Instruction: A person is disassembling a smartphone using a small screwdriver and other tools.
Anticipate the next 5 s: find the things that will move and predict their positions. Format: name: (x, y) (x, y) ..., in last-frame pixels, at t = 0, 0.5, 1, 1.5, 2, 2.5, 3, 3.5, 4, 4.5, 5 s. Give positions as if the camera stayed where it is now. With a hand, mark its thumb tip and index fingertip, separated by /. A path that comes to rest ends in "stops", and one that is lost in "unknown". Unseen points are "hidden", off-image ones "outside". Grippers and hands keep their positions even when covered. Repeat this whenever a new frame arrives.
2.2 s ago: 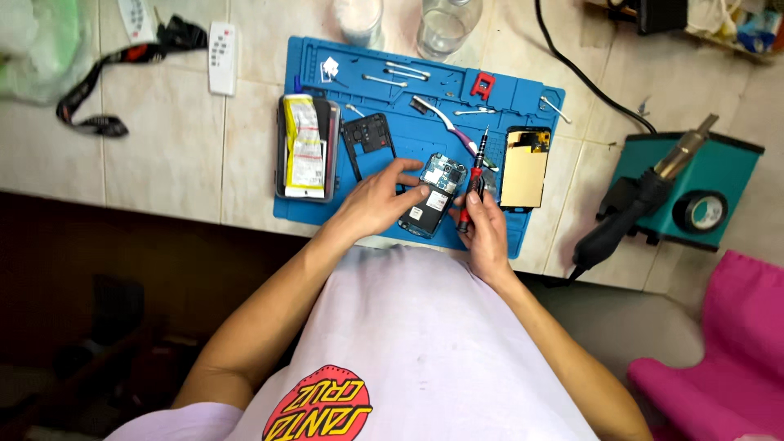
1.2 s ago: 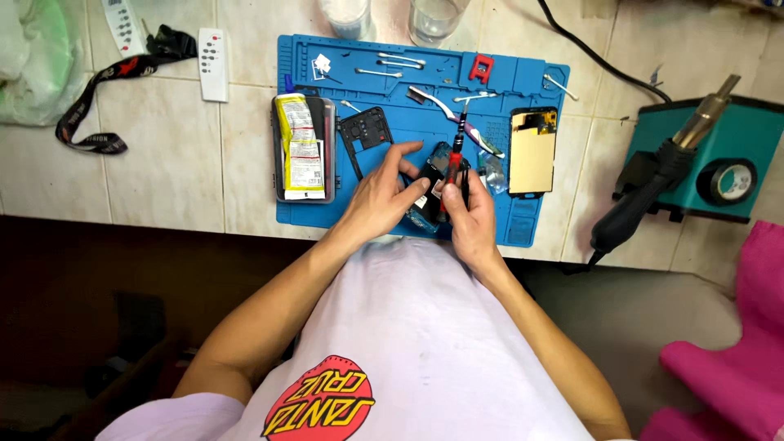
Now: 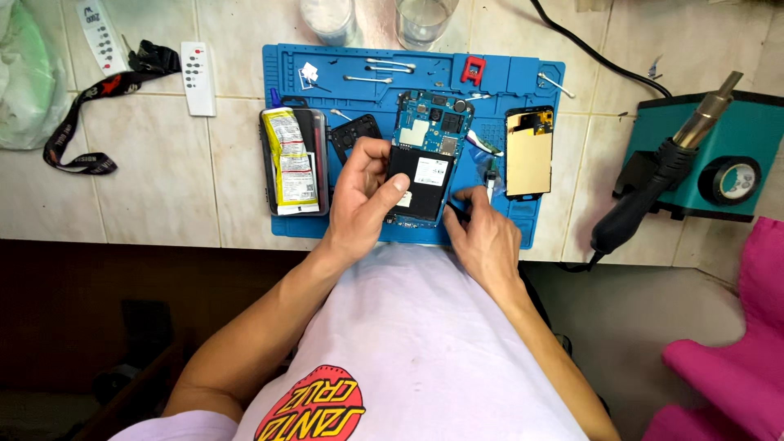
opened smartphone with exposed circuit board: (426, 158) (422, 157) (431, 163) (442, 187) (442, 187) (446, 185) (448, 185) (446, 181) (441, 173) (444, 172) (426, 165)
red and black screwdriver: (450, 204) (446, 225) (446, 225) hidden hidden hidden hidden hidden hidden hidden hidden
left hand: (406, 175)/(402, 156) (404, 175)/(400, 156) (409, 181)/(402, 161) (418, 203)/(414, 185) (403, 194)/(410, 185) (406, 190)/(412, 185) (405, 187)/(409, 189) (401, 179)/(407, 187) (400, 167)/(409, 172) (402, 166)/(413, 167) (407, 147)/(459, 152)
right hand: (446, 211)/(459, 201) (466, 204)/(466, 193) (459, 208)/(455, 203) (472, 198)/(464, 207) (475, 196)/(466, 206) (479, 191)/(469, 202) (481, 191)/(472, 202) (479, 191)/(469, 199) (478, 183)/(468, 192) (481, 181)/(473, 190) (461, 177)/(461, 189)

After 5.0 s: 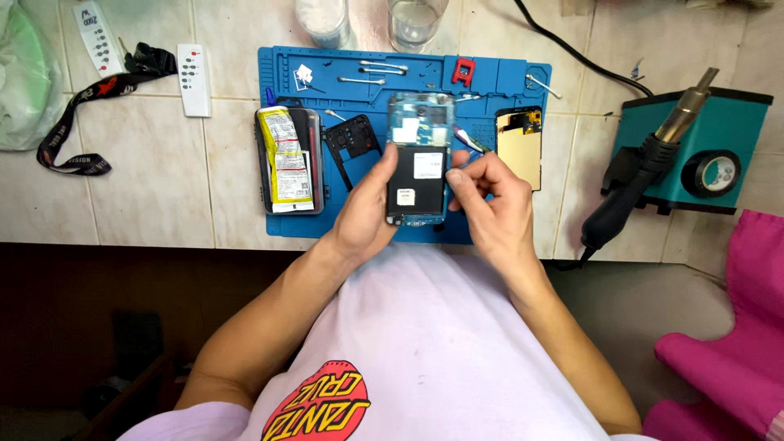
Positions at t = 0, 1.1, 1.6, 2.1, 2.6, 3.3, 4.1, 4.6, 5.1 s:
opened smartphone with exposed circuit board: (419, 158) (386, 140) (376, 137) (374, 138) (374, 138) (374, 138) (386, 149) stops
red and black screwdriver: hidden (504, 184) (512, 187) (502, 185) (498, 185) (488, 190) (482, 196) (489, 194) (489, 195)
left hand: (400, 140)/(450, 146) (355, 127)/(414, 122) (344, 122)/(400, 113) (346, 121)/(400, 116) (346, 122)/(401, 116) (348, 123)/(397, 119) (362, 127)/(413, 134) stops
right hand: (453, 172)/(453, 184) (513, 184)/(514, 168) (543, 174)/(554, 174) (532, 170)/(544, 171) (527, 170)/(541, 172) (503, 184)/(520, 177) (497, 203)/(497, 180) (495, 194)/(514, 183) (514, 207)/(515, 170)

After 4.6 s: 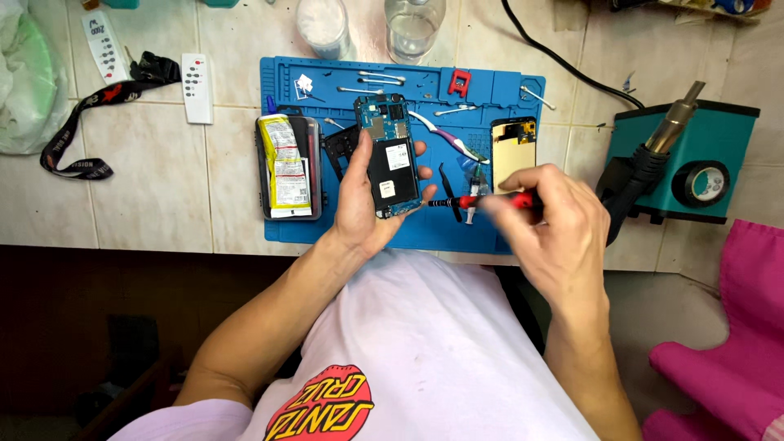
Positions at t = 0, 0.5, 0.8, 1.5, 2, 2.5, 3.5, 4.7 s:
opened smartphone with exposed circuit board: (388, 154) (389, 154) (389, 154) (390, 152) (392, 153) (393, 152) (397, 151) (436, 198)
red and black screwdriver: (484, 201) (484, 202) (484, 200) (487, 198) (490, 198) (492, 198) (501, 198) (494, 180)
left hand: (366, 132)/(415, 140) (366, 132)/(411, 136) (366, 131)/(410, 136) (365, 129)/(411, 135) (368, 131)/(413, 136) (368, 129)/(412, 132) (370, 128)/(421, 136) (422, 195)/(418, 159)
right hand: (489, 201)/(508, 190) (508, 214)/(509, 178) (499, 205)/(511, 181) (498, 214)/(515, 177) (510, 212)/(516, 182) (506, 192)/(522, 183) (519, 193)/(530, 182) (525, 172)/(513, 175)

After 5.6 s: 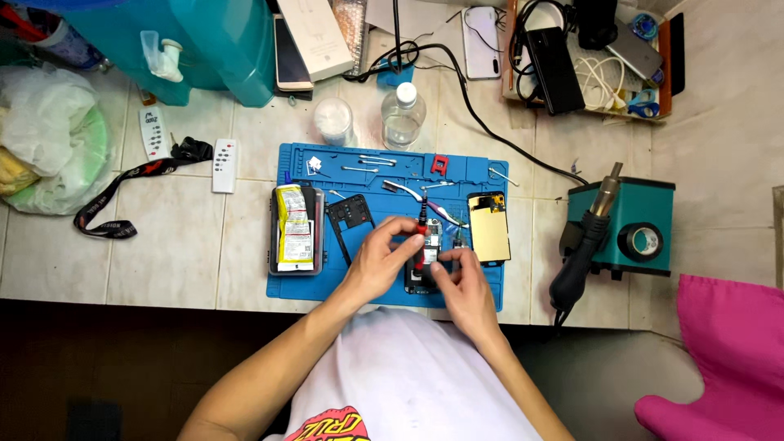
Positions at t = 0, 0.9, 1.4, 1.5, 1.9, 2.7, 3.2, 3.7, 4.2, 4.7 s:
red and black screwdriver: (421, 233) (404, 249) (401, 249) (403, 248) (410, 241) stops
black curved tweezers: hidden (444, 255) (442, 255) (441, 257) (440, 255) (447, 256) (481, 227) (471, 237) stops
left hand: (422, 237)/(421, 232) (405, 251)/(403, 252) (403, 253)/(401, 253) (404, 253)/(401, 252) (417, 250)/(409, 246) (417, 247)/(398, 237) stops
right hand: (434, 266)/(442, 259) (444, 260)/(441, 250) (439, 262)/(437, 250) (437, 264)/(441, 247) (438, 264)/(442, 244) (444, 264)/(442, 257) (482, 237)/(486, 233) (472, 242)/(478, 237) (466, 242)/(471, 238) (465, 244)/(471, 241)

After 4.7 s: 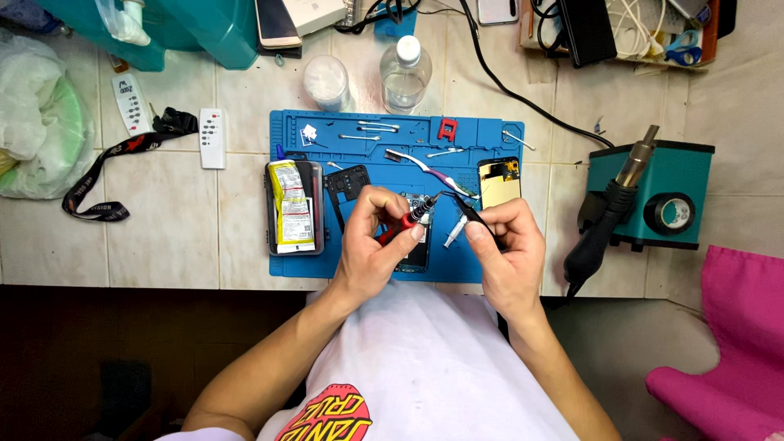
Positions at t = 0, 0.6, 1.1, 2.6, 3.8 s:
red and black screwdriver: (407, 222) (406, 217) (407, 218) (399, 210) (375, 180)
black curved tweezers: (474, 217) (473, 213) (472, 213) (472, 207) (465, 156)
left hand: (419, 226)/(396, 219) (417, 222)/(394, 215) (419, 224)/(396, 215) (408, 215)/(386, 207) (384, 186)/(366, 184)
right hand: (472, 224)/(478, 220) (474, 220)/(480, 218) (470, 218)/(475, 214) (470, 211)/(474, 209) (463, 161)/(471, 165)

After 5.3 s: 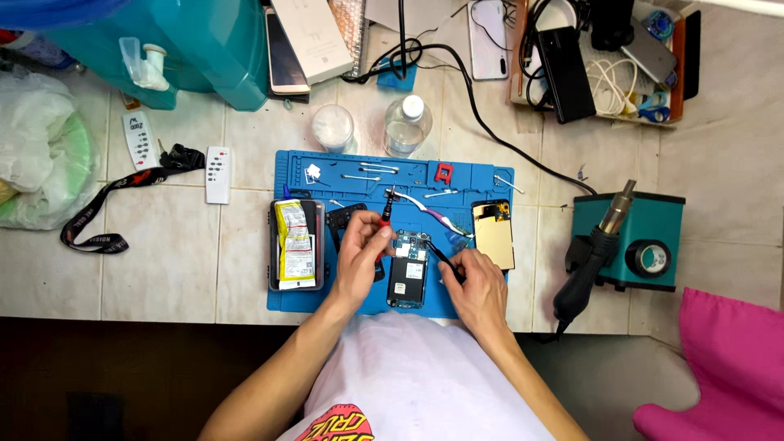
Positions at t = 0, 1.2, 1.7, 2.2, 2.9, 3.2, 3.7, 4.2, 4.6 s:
black curved tweezers: (445, 261) (466, 200) (465, 190) (466, 189) (470, 187) hidden hidden hidden (475, 213)
right hand: (442, 264)/(454, 273) (466, 212)/(467, 198) (452, 192)/(461, 161) (450, 189)/(457, 169) (454, 185)/(460, 169) (458, 186)/(465, 171) (468, 187)/(475, 174) (450, 192)/(459, 175) (458, 205)/(472, 192)

